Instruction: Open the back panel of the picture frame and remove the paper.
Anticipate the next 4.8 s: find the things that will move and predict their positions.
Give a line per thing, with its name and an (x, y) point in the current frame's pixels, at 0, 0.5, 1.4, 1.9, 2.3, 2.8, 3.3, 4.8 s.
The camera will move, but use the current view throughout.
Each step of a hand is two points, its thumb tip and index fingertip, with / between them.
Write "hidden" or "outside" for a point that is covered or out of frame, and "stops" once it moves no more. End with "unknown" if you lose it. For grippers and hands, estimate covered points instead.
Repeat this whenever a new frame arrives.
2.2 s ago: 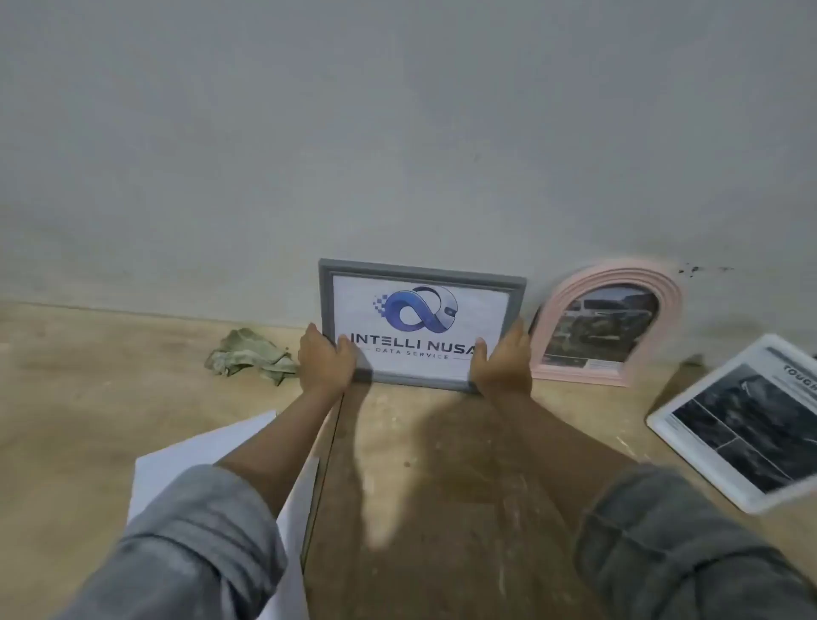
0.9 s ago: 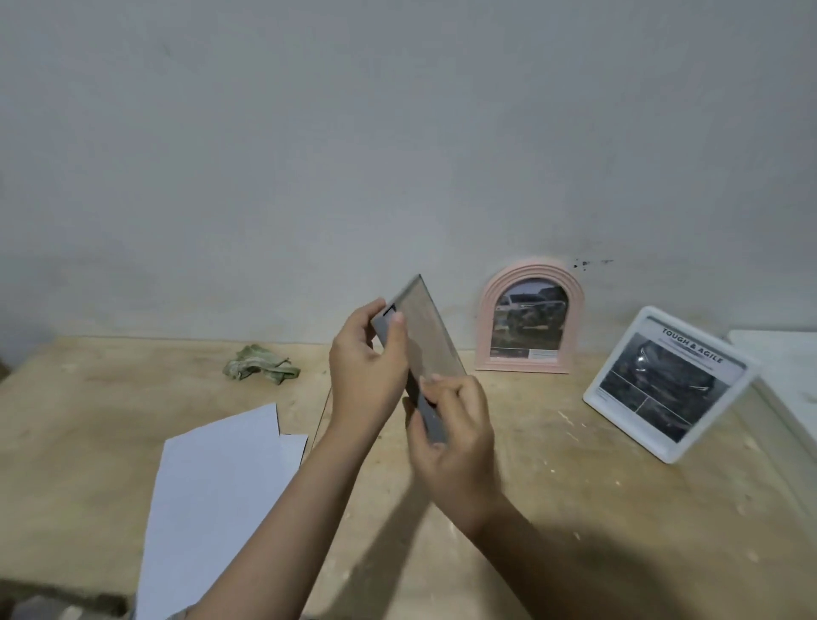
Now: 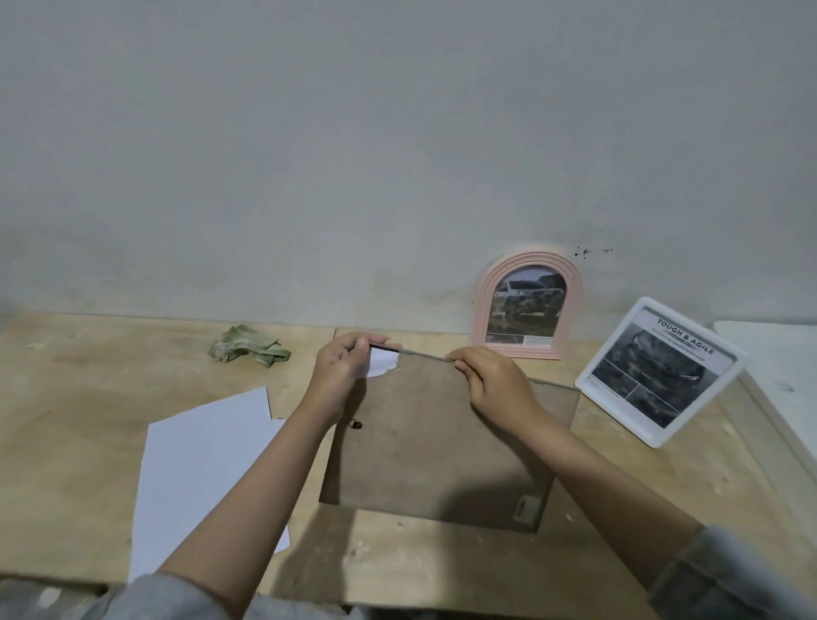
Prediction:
gray picture frame: (447, 437) (446, 437) (443, 457) stops
brown back panel: (447, 438) (452, 446) (461, 469) (456, 464) (458, 463) (463, 462) (460, 468) (582, 524)
white paper with blue logo: (382, 360) (375, 386) (380, 411) stops
left hand: (371, 338)/(386, 343) (384, 463)/(376, 436) (400, 529)/(363, 454) (395, 528)/(357, 450) (395, 529)/(356, 449) (393, 529)/(365, 455) (395, 531)/(361, 455) (526, 532)/(498, 512)
right hand: (460, 359)/(449, 360) (442, 372)/(434, 374) (400, 457)/(389, 422) (386, 459)/(386, 413) (385, 451)/(388, 414) (392, 457)/(390, 417) (470, 455)/(497, 428) (667, 563)/(683, 557)

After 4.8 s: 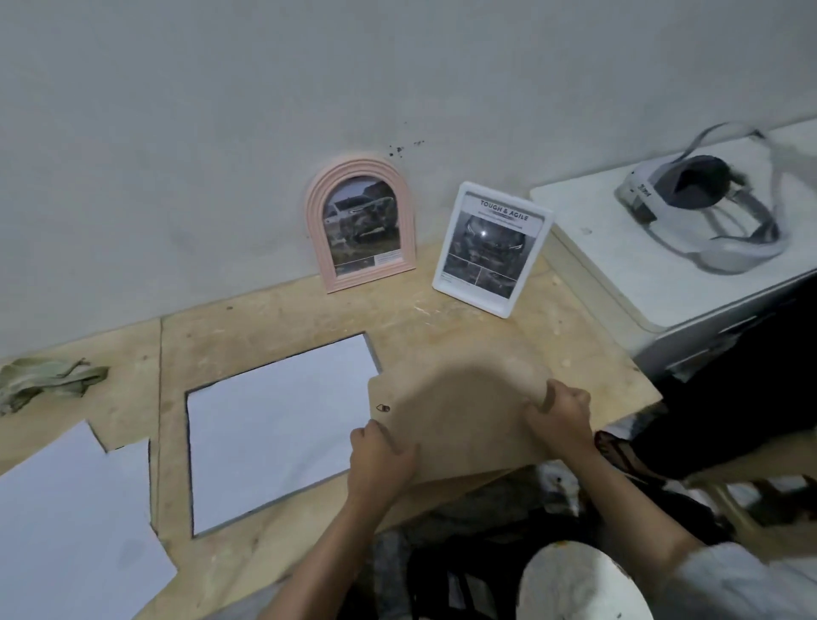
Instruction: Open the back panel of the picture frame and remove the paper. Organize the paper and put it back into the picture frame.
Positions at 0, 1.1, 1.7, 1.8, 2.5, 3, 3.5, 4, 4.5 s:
brown back panel: (462, 407) (523, 397) (511, 390) stops
white paper with blue logo: (285, 428) (285, 428) (298, 421) (299, 420) (301, 425) (244, 416) (14, 571) outside outside
left hand: (414, 437)/(388, 432) (383, 423)/(365, 409) (251, 427)/(200, 400) (253, 431)/(204, 399) (227, 431)/(202, 438) (136, 462)/(138, 484) outside outside outside
right hand: (530, 406)/(541, 395) (439, 395)/(447, 371) (339, 388)/(356, 343) (339, 388)/(355, 341) (348, 387)/(374, 342) (321, 351)/(322, 337) (66, 441)/(55, 441) outside outside

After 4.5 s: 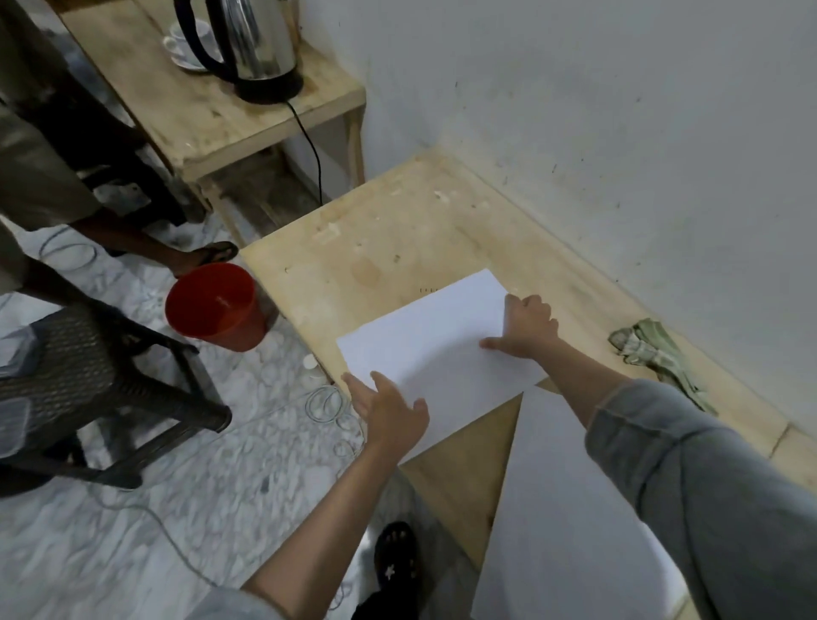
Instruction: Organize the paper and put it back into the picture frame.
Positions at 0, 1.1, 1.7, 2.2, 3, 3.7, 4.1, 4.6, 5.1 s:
white paper with blue logo: (440, 360) (445, 343) stops
paper with dark logo print and white back: (568, 524) (537, 496) (551, 511) (563, 514) outside outside outside outside outside
left hand: (420, 395)/(370, 375) outside (500, 608)/(505, 606) (511, 527)/(536, 524) (713, 521)/(693, 533) outside outside outside outside
right hand: (480, 341)/(509, 307) (607, 504)/(615, 443) (643, 483)/(658, 431) (684, 499)/(674, 491) outside outside outside outside outside

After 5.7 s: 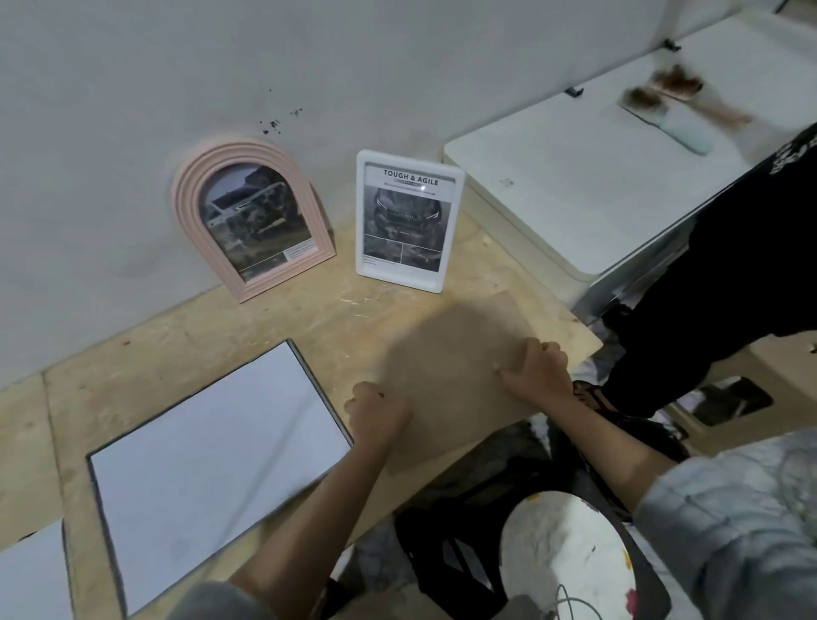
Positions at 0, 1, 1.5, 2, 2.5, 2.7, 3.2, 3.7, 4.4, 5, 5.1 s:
brown back panel: (453, 377) (297, 410) (207, 469) (201, 471) (205, 469) (211, 465) (222, 459) stops
left hand: (408, 398)/(385, 405) (222, 445)/(209, 464) (119, 527)/(117, 536) (150, 506)/(128, 508) (141, 553)/(121, 557) (162, 553)/(130, 541) (161, 582)/(123, 530) (159, 580)/(118, 516) (155, 573)/(111, 499) (192, 547)/(123, 497) (191, 550)/(125, 497)
right hand: (495, 363)/(526, 350) (348, 371)/(385, 348) (258, 434)/(299, 401) (264, 435)/(301, 397) (319, 486)/(293, 396) (325, 480)/(296, 398) (330, 439)/(293, 397) (329, 449)/(279, 390) (312, 464)/(278, 384) (293, 471)/(281, 384) (294, 471)/(281, 384)

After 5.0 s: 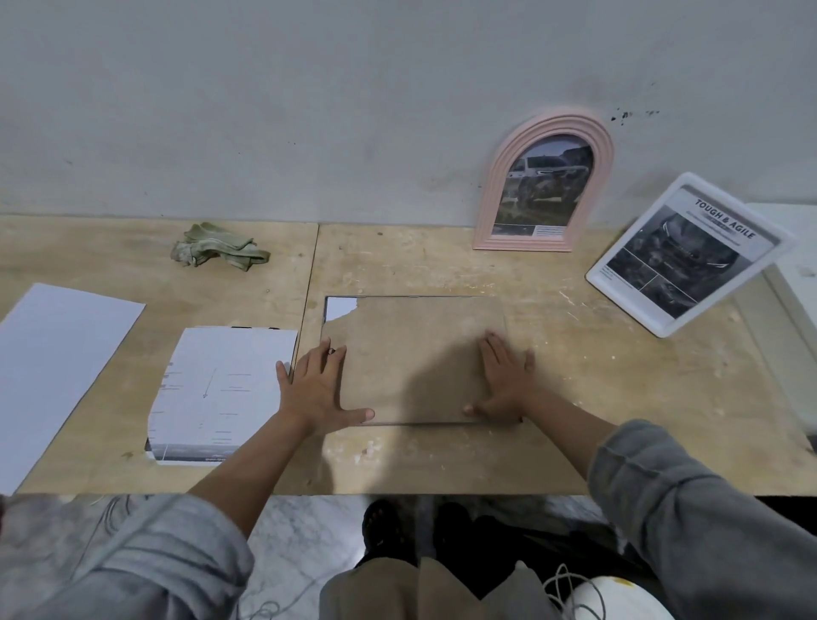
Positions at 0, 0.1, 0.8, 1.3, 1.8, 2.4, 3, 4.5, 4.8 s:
left hand: (374, 412)/(342, 345) (375, 413)/(342, 345) (333, 397)/(333, 339) (376, 412)/(376, 314) (380, 408)/(389, 312) (381, 408)/(348, 333) (376, 406)/(344, 359) (354, 446)/(322, 402) (357, 447)/(325, 403)
right hand: (462, 408)/(484, 334) (463, 409)/(483, 334) (409, 406)/(400, 330) (451, 390)/(462, 306) (451, 386)/(470, 302) (453, 404)/(464, 329) (451, 404)/(473, 348) (383, 400)/(330, 376) (376, 405)/(325, 378)

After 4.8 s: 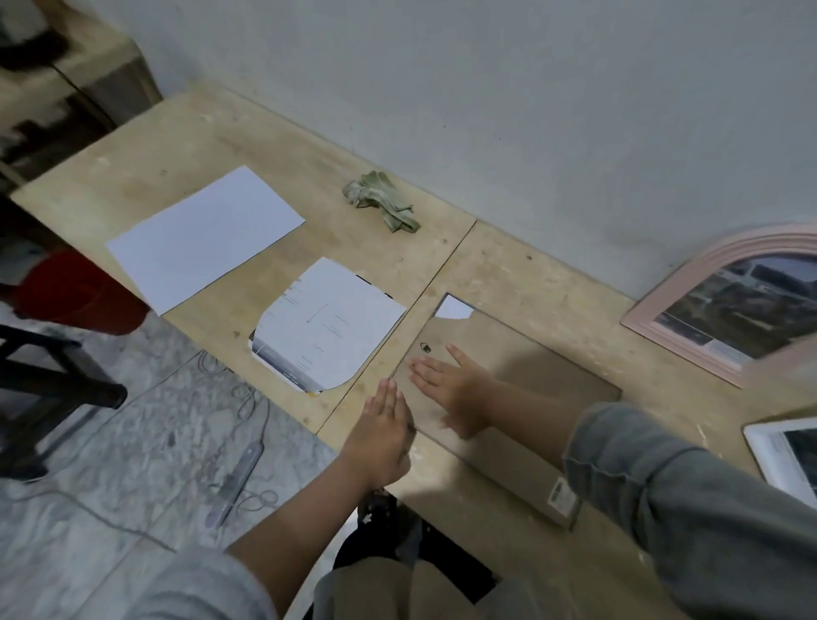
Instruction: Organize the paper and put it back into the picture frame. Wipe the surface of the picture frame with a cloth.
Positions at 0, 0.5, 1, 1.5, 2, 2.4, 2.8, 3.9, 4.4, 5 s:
gray picture frame: (504, 403) (504, 403) (500, 406) (519, 334) (601, 248) (567, 331) (539, 393) (271, 246) (255, 235) (334, 247)
brown back panel: (504, 404) (504, 404) (499, 407) (518, 336) hidden hidden hidden hidden hidden hidden
paper with dark logo print and white back: (452, 308) (452, 308) (454, 312) (496, 214) (579, 229) (554, 308) (527, 371) (285, 259) (271, 251) (348, 258)
crumpled green cloth: (380, 199) (380, 199) (380, 199) (380, 199) (380, 199) (380, 199) (380, 199) (386, 192) (384, 197) (411, 168)
left hand: (403, 445)/(397, 388) (412, 391)/(406, 383) (416, 375)/(413, 379) (420, 301)/(429, 290) (582, 330)/(612, 293) (608, 427)/(595, 378) (425, 311)/(419, 343) (165, 223)/(171, 239) (154, 213)/(161, 226) (235, 205)/(227, 220)
right hand: (438, 419)/(409, 367) (495, 436)/(511, 408) (545, 447)/(583, 454) (582, 377)/(591, 381) (689, 228)/(627, 250) (721, 351)/(681, 370) (702, 407)/(680, 414) (387, 208)/(389, 202) (386, 207)/(379, 189) (444, 186)/(419, 145)

